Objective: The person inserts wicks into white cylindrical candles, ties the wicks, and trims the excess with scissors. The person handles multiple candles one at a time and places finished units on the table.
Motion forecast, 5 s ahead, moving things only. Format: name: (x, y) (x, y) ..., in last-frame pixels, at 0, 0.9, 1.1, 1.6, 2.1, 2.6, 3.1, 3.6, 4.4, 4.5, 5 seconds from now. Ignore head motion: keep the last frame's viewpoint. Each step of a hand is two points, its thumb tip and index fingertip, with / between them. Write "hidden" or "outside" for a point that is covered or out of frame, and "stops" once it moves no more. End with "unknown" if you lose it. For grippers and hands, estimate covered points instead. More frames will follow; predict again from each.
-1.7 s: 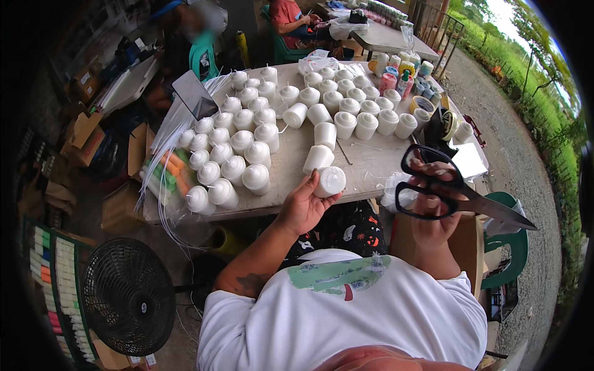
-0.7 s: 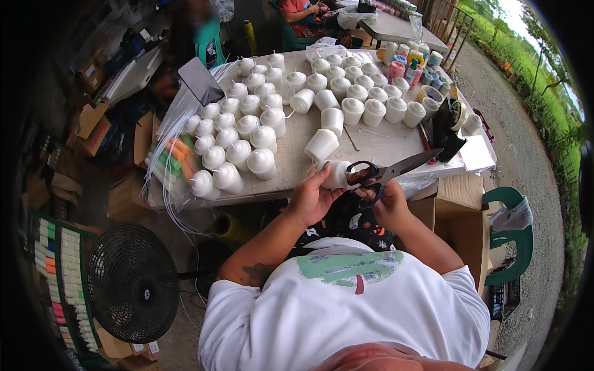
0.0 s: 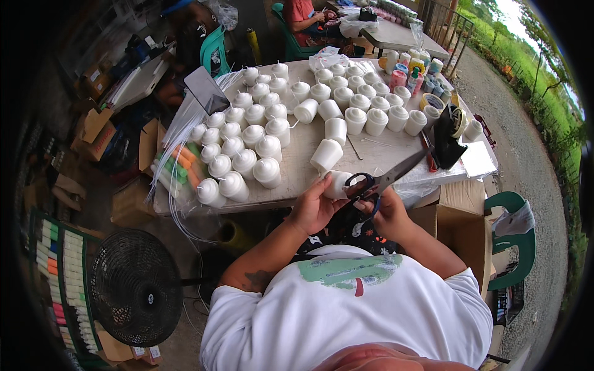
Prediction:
black-handled scissors: (381, 184) (338, 213) (336, 212) (410, 167) (411, 156) stops
white cylindrical candle: (338, 185) (307, 218) (307, 219) (290, 154) (293, 146) stops
white cylindrical candle: (326, 155) (326, 155) (326, 155) (326, 155) (326, 155) (332, 157) (340, 161) (340, 161) (354, 161) stops
left hand: (323, 175)/(336, 171) (305, 210)/(314, 199) (306, 211)/(315, 200) (305, 167)/(308, 141) (319, 183)/(312, 179) (340, 190)/(337, 188) (336, 187)/(328, 188) (353, 181)/(352, 179) (367, 187)/(367, 179) (365, 184)/(361, 180) (357, 183)/(360, 179)
right hand: (364, 206)/(367, 187) (342, 226)/(344, 228) (341, 223)/(345, 228) (424, 184)/(429, 172) (336, 188)/(321, 170) (345, 178)/(330, 164) (346, 192)/(345, 186) (358, 190)/(358, 182) (380, 186)/(380, 180) (380, 185)/(381, 180) (362, 191)/(356, 195)

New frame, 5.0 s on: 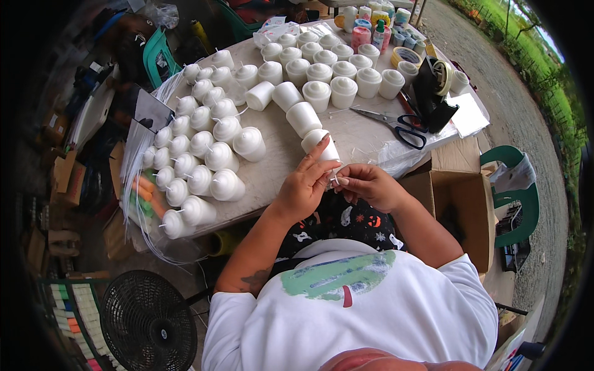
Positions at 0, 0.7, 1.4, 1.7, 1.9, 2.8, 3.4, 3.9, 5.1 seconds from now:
white cylindrical candle: (320, 147) (320, 150) (318, 149) (319, 148) (319, 148) (319, 149) (318, 150) (318, 148) (291, 163)
left hand: (332, 171)/(334, 166) (333, 172)/(338, 168) (334, 173)/(330, 154) (335, 175)/(329, 154) (336, 175)/(328, 155) (337, 175)/(333, 161) (336, 178)/(334, 166) (312, 180)/(328, 160) (311, 178)/(282, 145)
right hand: (340, 178)/(334, 184) (341, 179)/(335, 183) (342, 183)/(342, 179) (346, 177)/(340, 181) (350, 176)/(340, 181) (349, 186)/(351, 177) (345, 183)/(343, 175) (354, 186)/(351, 182) (359, 128)/(354, 105)

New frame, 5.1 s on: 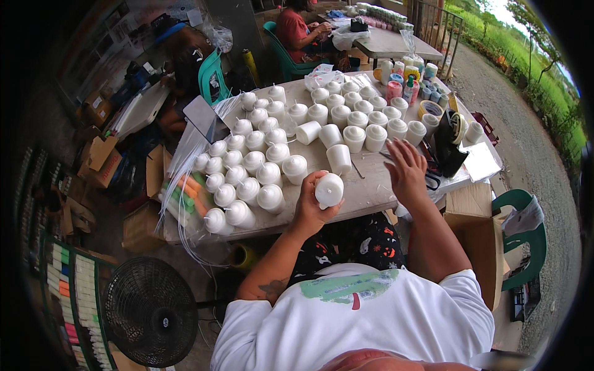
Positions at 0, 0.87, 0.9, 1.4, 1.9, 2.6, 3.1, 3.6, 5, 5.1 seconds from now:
black-handled scissors: (425, 178) (425, 161) (421, 166) (395, 172) (398, 176) (403, 169) (395, 187) (427, 190) (356, 229) (349, 222)
white cylindrical candle: (329, 190) (336, 195) (337, 194) (333, 192) (333, 191) (334, 191) (341, 194) (343, 193) (301, 189) (303, 190)
left hand: (344, 204)/(325, 173) (354, 209)/(341, 179) (354, 209)/(341, 179) (351, 207)/(336, 177) (351, 207)/(335, 177) (351, 204)/(338, 175) (352, 207)/(342, 179) (352, 205)/(342, 176) (301, 189)/(304, 180) (301, 188)/(304, 179)
right hand: (388, 170)/(385, 150) (419, 175)/(418, 164) (411, 179)/(410, 168) (383, 181)/(382, 175) (384, 184)/(383, 176) (385, 184)/(382, 173) (379, 210)/(376, 196) (376, 202)/(374, 185) (360, 244)/(352, 251) (351, 233)/(346, 243)

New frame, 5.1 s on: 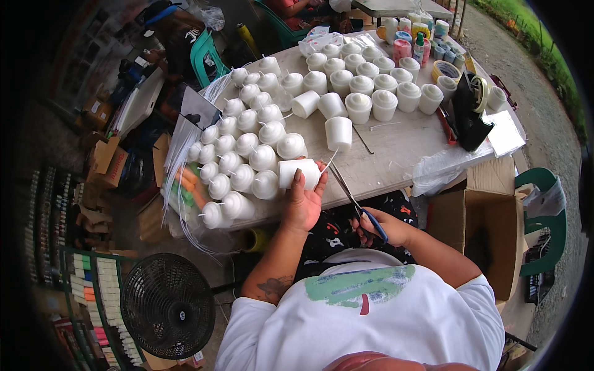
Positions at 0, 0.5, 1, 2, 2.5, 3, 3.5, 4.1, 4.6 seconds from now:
black-handled scissors: (356, 205) (350, 199) (429, 162) (425, 150) stops
white cylindrical candle: (300, 174) (299, 176) (323, 182) (289, 167) stops
white cylindrical candle: (339, 134) (339, 134) (339, 134) (337, 132) (366, 156) (374, 162) (362, 161) (362, 156) (363, 156)
white cylindrical candle: (305, 104) (305, 104) (305, 104) (310, 101) (326, 114) stops
left hand: (298, 173)/(302, 160) (303, 175)/(303, 160) (314, 198)/(321, 168) (299, 114)/(299, 98) (318, 132)/(331, 100) (363, 177)/(380, 143) (367, 182)/(372, 161) (366, 178)/(371, 149) (362, 166)/(356, 137)
right hand: (359, 219)/(355, 227) (348, 212)/(353, 220) (444, 174)/(447, 160) (334, 152)/(335, 116) (367, 176)/(375, 139) (384, 179)/(389, 164) (385, 199)/(385, 197) (384, 185)/(387, 183) (388, 172)/(386, 165)

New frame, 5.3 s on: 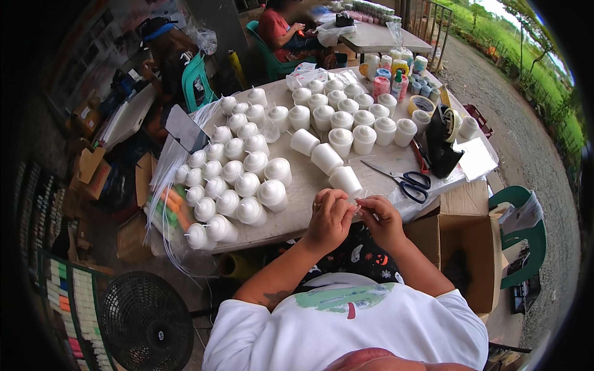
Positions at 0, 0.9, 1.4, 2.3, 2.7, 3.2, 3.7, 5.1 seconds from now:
left hand: (354, 208)/(350, 206) (360, 210)/(368, 193) (355, 211)/(362, 206) (352, 218)/(355, 215) (351, 217)/(354, 216) stops
right hand: (359, 213)/(358, 207) (373, 208)/(372, 202) (370, 213)/(370, 214) (360, 224)/(355, 227) (358, 227)/(356, 221) (355, 223)/(351, 221) (360, 222)/(354, 223) (358, 226)/(356, 216)

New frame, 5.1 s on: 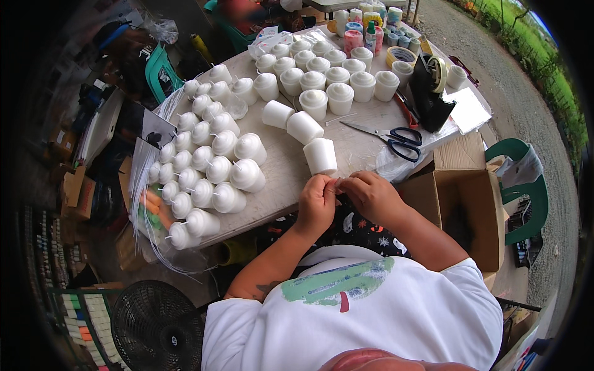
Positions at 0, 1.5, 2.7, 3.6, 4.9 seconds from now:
black-handled scissors: (386, 136) (386, 136) (386, 136) (386, 136) (380, 156)
left hand: (336, 179)/(336, 184) (325, 167)/(303, 132) (316, 178)/(312, 151) (330, 179)/(326, 160) (314, 158)/(316, 152)
right hand: (347, 195)/(343, 184) (313, 157)/(308, 140) (339, 126)/(337, 123) (352, 166)/(350, 164) (384, 186)/(390, 174)

